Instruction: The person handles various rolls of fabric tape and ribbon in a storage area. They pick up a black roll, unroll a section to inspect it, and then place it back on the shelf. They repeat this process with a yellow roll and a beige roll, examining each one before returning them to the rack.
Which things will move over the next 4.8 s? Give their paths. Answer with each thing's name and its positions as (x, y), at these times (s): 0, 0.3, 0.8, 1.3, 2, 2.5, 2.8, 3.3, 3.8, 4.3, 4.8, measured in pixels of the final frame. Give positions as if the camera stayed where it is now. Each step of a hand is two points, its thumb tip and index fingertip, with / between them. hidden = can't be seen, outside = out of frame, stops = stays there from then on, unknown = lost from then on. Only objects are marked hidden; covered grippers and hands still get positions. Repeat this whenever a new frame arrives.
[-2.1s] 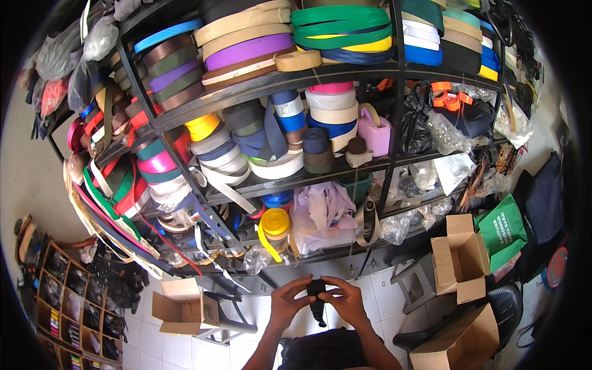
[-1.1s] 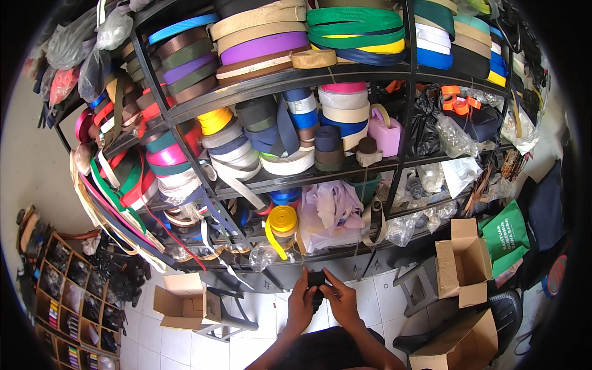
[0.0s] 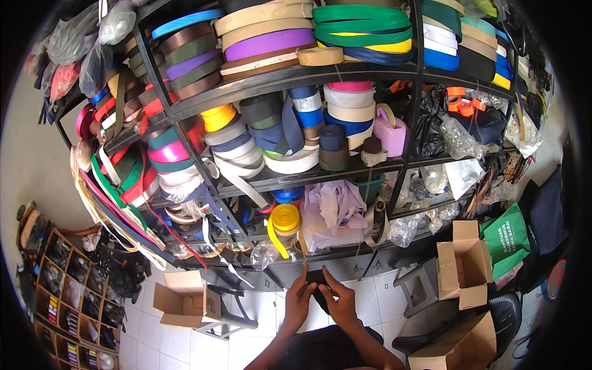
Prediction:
black webbing roll: (316, 277) (316, 277) (316, 283) (319, 281) (316, 282) (318, 278) (318, 279) (323, 282) (320, 278) (319, 273) (328, 274)
left hand: (316, 285)/(306, 265) (315, 286)/(307, 269) (313, 286)/(308, 271) (315, 285)/(313, 272) (316, 291)/(312, 273) (319, 290)/(314, 268) (320, 284)/(316, 269) (324, 295)/(321, 270) (321, 287)/(318, 267) (320, 284)/(306, 262) (326, 282)/(322, 263)

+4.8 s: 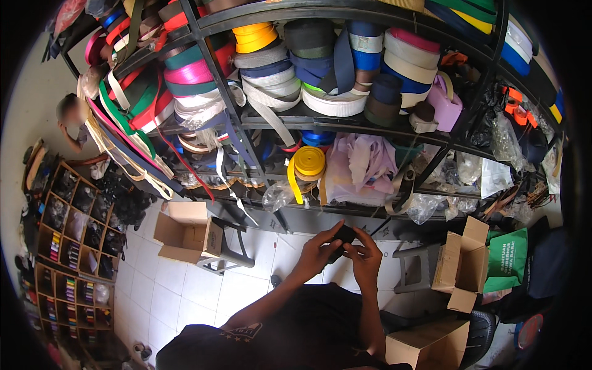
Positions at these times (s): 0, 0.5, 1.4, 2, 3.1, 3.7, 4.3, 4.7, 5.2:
left hand: (340, 244)/(340, 221) (337, 246)/(338, 224) (338, 242)/(339, 225) (339, 237)/(339, 223) (337, 238)/(329, 213) (336, 240)/(336, 217) (341, 242)/(342, 222) (338, 239)/(338, 222) (339, 239)/(336, 213)

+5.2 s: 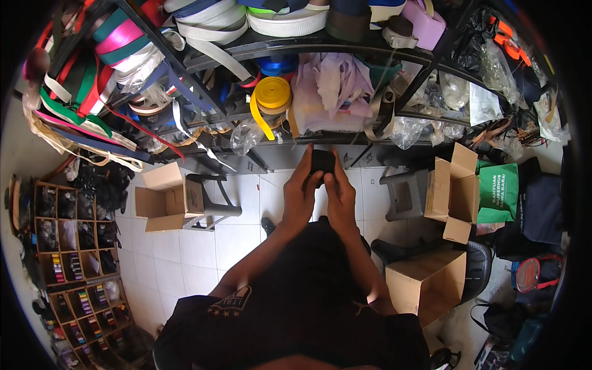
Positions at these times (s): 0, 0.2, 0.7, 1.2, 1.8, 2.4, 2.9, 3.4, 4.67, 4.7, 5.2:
left hand: (318, 173)/(309, 145) (319, 173)/(309, 144) (322, 176)/(319, 160) (323, 181)/(321, 155) (326, 176)/(316, 152) (323, 176)/(315, 152) (321, 185)/(315, 155) (320, 179)/(317, 159) (323, 185)/(319, 154) (323, 184)/(319, 154) (321, 179)/(316, 155)
right hand: (327, 174)/(337, 149) (329, 173)/(338, 149) (328, 181)/(339, 156) (327, 182)/(335, 158) (326, 180)/(342, 152) (325, 180)/(340, 151) (325, 182)/(333, 160) stops

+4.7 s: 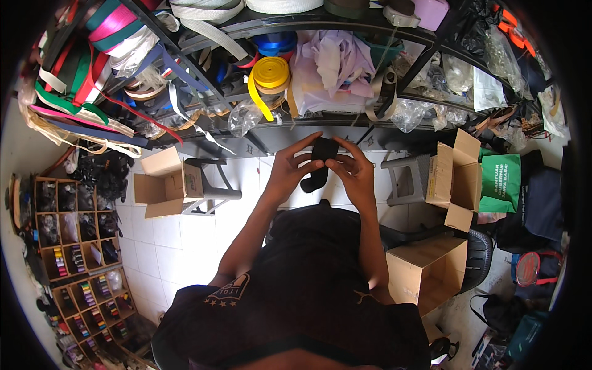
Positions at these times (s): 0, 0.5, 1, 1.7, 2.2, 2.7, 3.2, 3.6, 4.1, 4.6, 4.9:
black webbing roll: (325, 151) (320, 152) (322, 153) (350, 140) (374, 136) (376, 137) (390, 139) (395, 140) (399, 140) (400, 139) (395, 139)
left hand: (323, 164)/(319, 133) (321, 158)/(316, 134) (325, 164)/(318, 142) (329, 168)/(325, 166) (317, 166)/(319, 152) (317, 174)/(320, 156) (315, 176)/(319, 155) (313, 174)/(307, 149) (315, 189)/(322, 170) (317, 186)/(330, 170) (315, 187)/(324, 171)
right hand: (327, 164)/(334, 139) (324, 166)/(334, 138) (325, 169)/(332, 141) (345, 154)/(365, 133) (368, 147)/(391, 136) (368, 147)/(392, 137) (383, 148)/(407, 141) (388, 148)/(411, 143) (391, 148)/(414, 142) (392, 148)/(414, 143) (387, 147)/(409, 140)

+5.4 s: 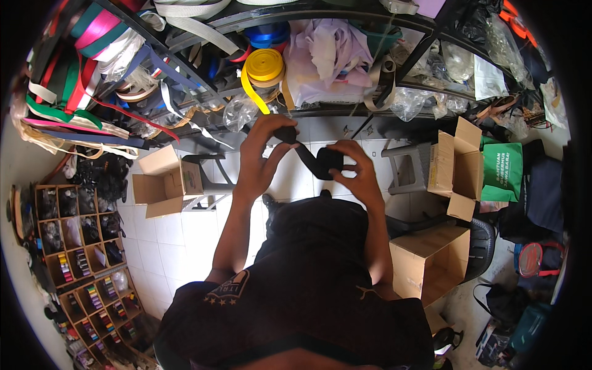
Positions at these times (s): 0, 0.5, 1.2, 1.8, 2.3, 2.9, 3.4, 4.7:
black webbing roll: (328, 161) (325, 183) (328, 184) (327, 188) (332, 183) (324, 192) (325, 189) (319, 180)
left hand: (292, 145)/(291, 124) (292, 142)/(289, 122) (288, 141)/(287, 120) (288, 141)/(285, 119) (284, 141)/(279, 118) (288, 136)/(283, 112) (299, 137)/(295, 117) (317, 150)/(309, 132)
right hand: (332, 173)/(331, 146) (337, 186)/(319, 171) (337, 184)/(322, 170) (345, 202)/(323, 172) (343, 201)/(329, 167) (325, 210)/(315, 180) (331, 196)/(320, 172) (325, 181)/(320, 167)

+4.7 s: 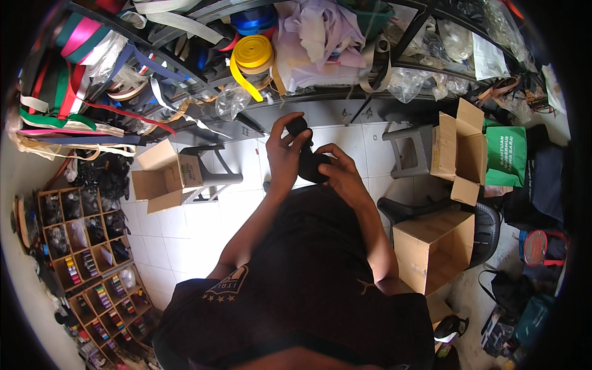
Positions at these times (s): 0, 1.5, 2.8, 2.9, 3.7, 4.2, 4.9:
black webbing roll: (314, 166) (322, 164) (323, 162) (323, 162) (334, 166) (334, 157) (336, 156)
left hand: (310, 135)/(301, 116) (310, 136)/(295, 120) (307, 145)/(293, 131) (310, 147)/(297, 132) (328, 155)/(319, 138) (320, 150)/(309, 133) (324, 156)/(312, 139)
right hand: (320, 166)/(315, 152) (336, 159)/(326, 150) (342, 154)/(328, 151) (344, 154)/(329, 151) (343, 160)/(334, 151) (324, 174)/(337, 143) (329, 168)/(339, 138)

